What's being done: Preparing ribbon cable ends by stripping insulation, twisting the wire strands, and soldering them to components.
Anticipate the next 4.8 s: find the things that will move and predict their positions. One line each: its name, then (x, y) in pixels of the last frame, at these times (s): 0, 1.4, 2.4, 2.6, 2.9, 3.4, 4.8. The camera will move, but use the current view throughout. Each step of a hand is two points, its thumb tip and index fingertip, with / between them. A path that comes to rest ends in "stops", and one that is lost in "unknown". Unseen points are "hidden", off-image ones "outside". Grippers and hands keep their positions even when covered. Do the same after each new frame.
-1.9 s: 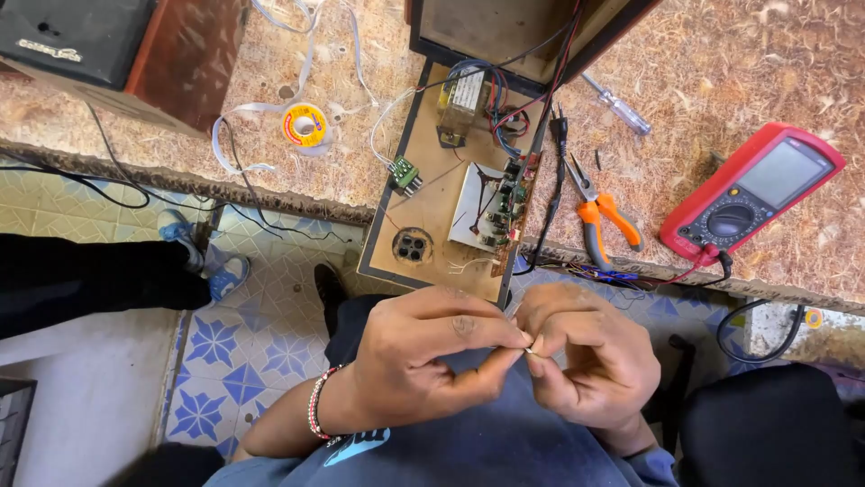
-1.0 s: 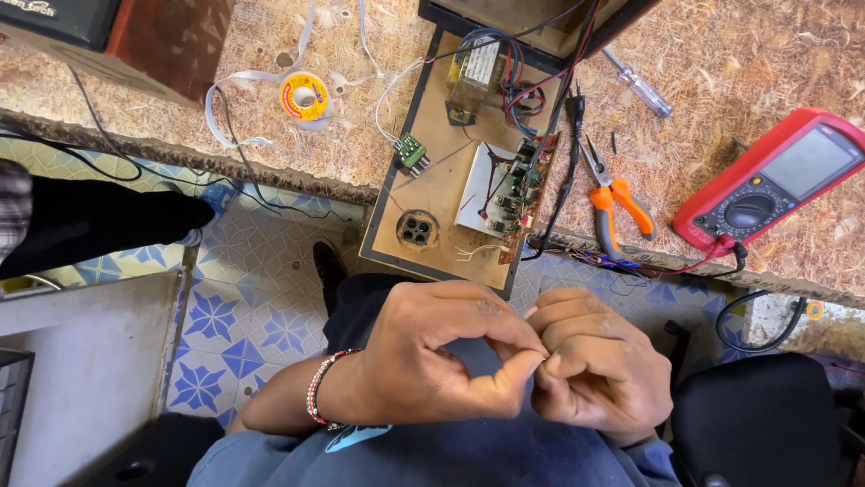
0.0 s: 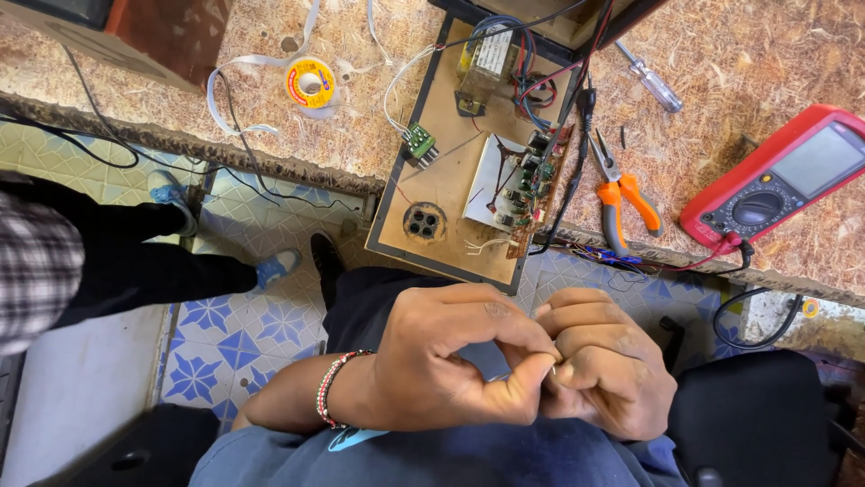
short white ribbon cable piece: (556, 364) (563, 356) (554, 370) (556, 366) (546, 365) (556, 349) (556, 312)
left hand: (545, 346)/(543, 353) (552, 345)/(553, 351) (543, 358)/(539, 365) (542, 351)/(545, 360) (544, 335)/(540, 334) (553, 346)/(557, 332) (549, 295)/(551, 299)
right hand: (548, 387)/(562, 377) (559, 378)/(572, 365) (550, 395)/(563, 378) (553, 379)/(567, 376) (553, 386)/(566, 385) (587, 366)/(604, 337) (598, 314)/(590, 307)

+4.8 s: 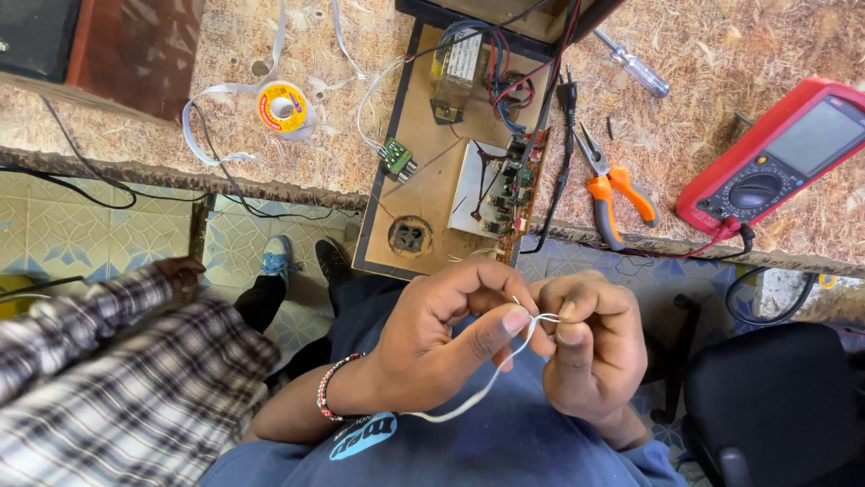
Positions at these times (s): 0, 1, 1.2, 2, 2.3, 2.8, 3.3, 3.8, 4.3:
short white ribbon cable piece: (531, 329) (502, 297) (480, 289) (502, 303) (496, 312) (485, 315) (487, 311) (470, 312) (462, 303)
orange-handled needle-nose pliers: (607, 183) (607, 183) (601, 179) (544, 305) (546, 309) (535, 307) (533, 307) (530, 317) (518, 311)
left hand: (516, 318)/(524, 317) (511, 305)/(506, 308) (494, 301)/(495, 306) (510, 310)/(512, 292) (511, 322)/(515, 305) (499, 326)/(503, 307) (502, 320)/(502, 300) (483, 324)/(489, 306) (467, 308)/(481, 350)
right hand: (575, 327)/(569, 317) (599, 217)/(609, 208) (584, 199)/(609, 190) (516, 318)/(503, 299) (518, 329)/(511, 296) (508, 323)/(503, 285) (505, 323)/(505, 290) (504, 328)/(503, 324) (493, 333)/(494, 305)

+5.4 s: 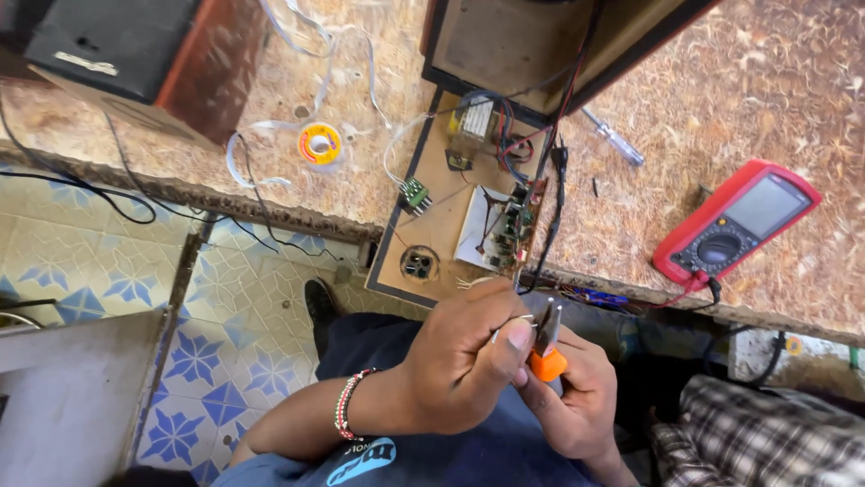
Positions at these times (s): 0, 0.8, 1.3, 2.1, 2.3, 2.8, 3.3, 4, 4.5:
short white ribbon cable piece: (514, 322) (521, 339) (513, 318) (495, 340) (504, 332) (499, 327) (502, 335) (487, 320) (474, 296)
orange-handled needle-nose pliers: (546, 352) (551, 341) (550, 338) (549, 360) (549, 345) (537, 339) (575, 363) (529, 372) (524, 378)
left hand: (518, 324)/(515, 372) (536, 330)/(511, 344) (528, 315)/(513, 370) (524, 335)/(521, 369) (527, 338)/(519, 356) (519, 321)/(506, 356) (521, 327)/(495, 366) (506, 324)/(489, 370) (482, 302)/(463, 344)
right hand: (521, 369)/(525, 388) (527, 363)/(535, 376) (525, 344)/(531, 328) (528, 357)/(546, 352) (534, 343)/(529, 338) (510, 336)/(506, 352) (546, 364)/(526, 370) (541, 414)/(508, 424) (537, 412)/(535, 429)

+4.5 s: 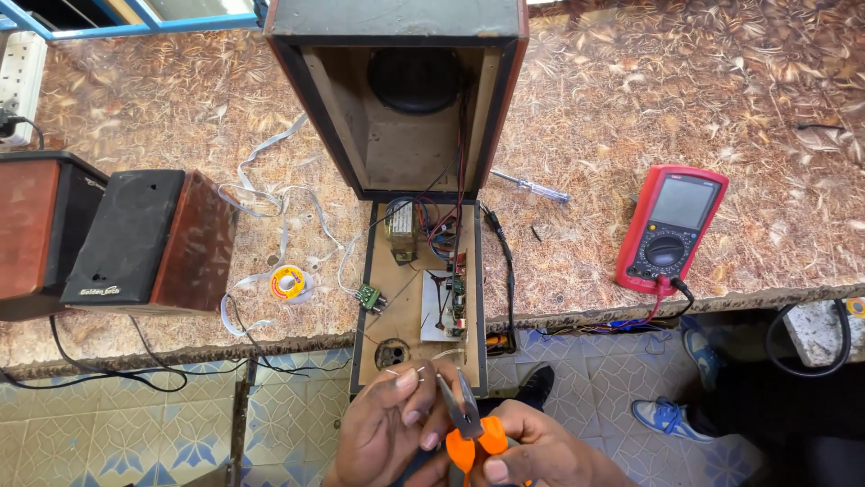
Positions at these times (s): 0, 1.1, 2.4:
orange-handled needle-nose pliers: (473, 434) (557, 319) (493, 418)
left hand: (411, 376)/(409, 418) (393, 378)/(417, 429) (437, 409)/(447, 441)
right hand: (485, 464)/(501, 483) (572, 332)/(560, 349) (478, 417)/(508, 417)

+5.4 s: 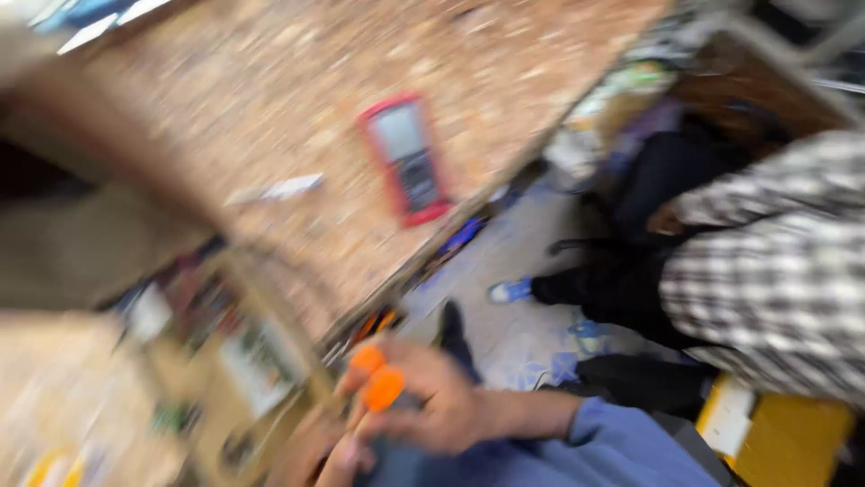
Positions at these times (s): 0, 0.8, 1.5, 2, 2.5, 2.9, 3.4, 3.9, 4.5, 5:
short white ribbon cable piece: hidden (246, 442) (264, 418) (297, 414) (230, 447) (220, 464) (232, 467) (248, 450) (228, 456) (212, 461)
orange-handled needle-nose pliers: (377, 380) (267, 398) (267, 398) (276, 391) (232, 447) (221, 461) (256, 456) (271, 444) (269, 430) (247, 390)
left hand: (388, 479)/outside (232, 456)/(297, 404) (254, 437)/(248, 365) (293, 425)/(302, 395) (238, 455)/(256, 436) (220, 486)/(259, 450) outside/(266, 461) outside/(282, 443) (232, 453)/(285, 486) (201, 461)/outside
right hand: (370, 422)/(357, 413) (334, 403)/(341, 402) (319, 435)/(320, 404) (321, 408)/(325, 397) (305, 414)/(305, 397) (297, 418)/(295, 388) (296, 442)/(299, 414) (306, 432)/(319, 416) (305, 427)/(320, 432) (328, 393)/(355, 407)

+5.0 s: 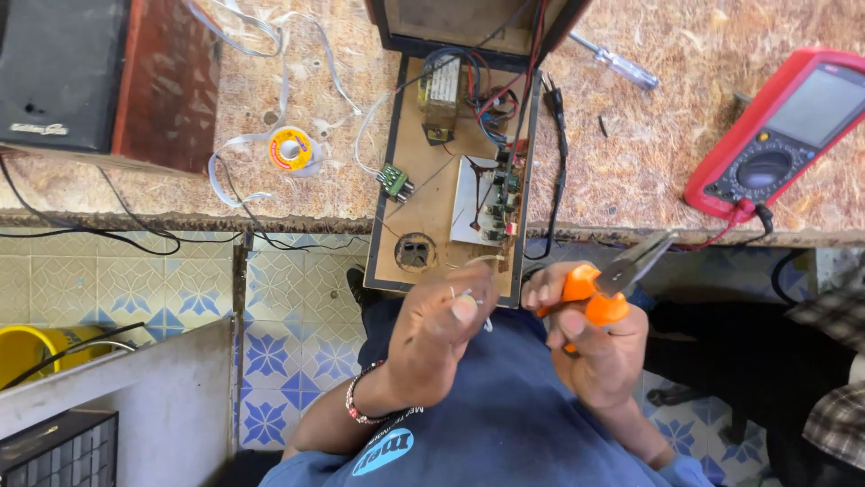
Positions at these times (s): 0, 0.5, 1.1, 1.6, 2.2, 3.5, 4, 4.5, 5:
short white ribbon cable piece: (461, 294) (418, 312) (253, 229) (272, 206) (290, 185) outside outside outside (18, 384)
orange-handled needle-nose pliers: (599, 289) (605, 196) (586, 173) (577, 170) (575, 167) (556, 167) stops
black-handled knife: hidden hidden hidden hidden hidden hidden outside outside (216, 304)
left hand: (472, 295)/(450, 339) (417, 316)/(430, 364) (284, 220)/(269, 193) (299, 166)/(261, 140) (313, 175)/(280, 175) outside outside outside (2, 382)/(122, 345)
right hand: (568, 321)/(555, 343) (584, 219)/(589, 220) (606, 191)/(605, 173) (599, 191)/(596, 171) (595, 187)/(592, 173) unknown

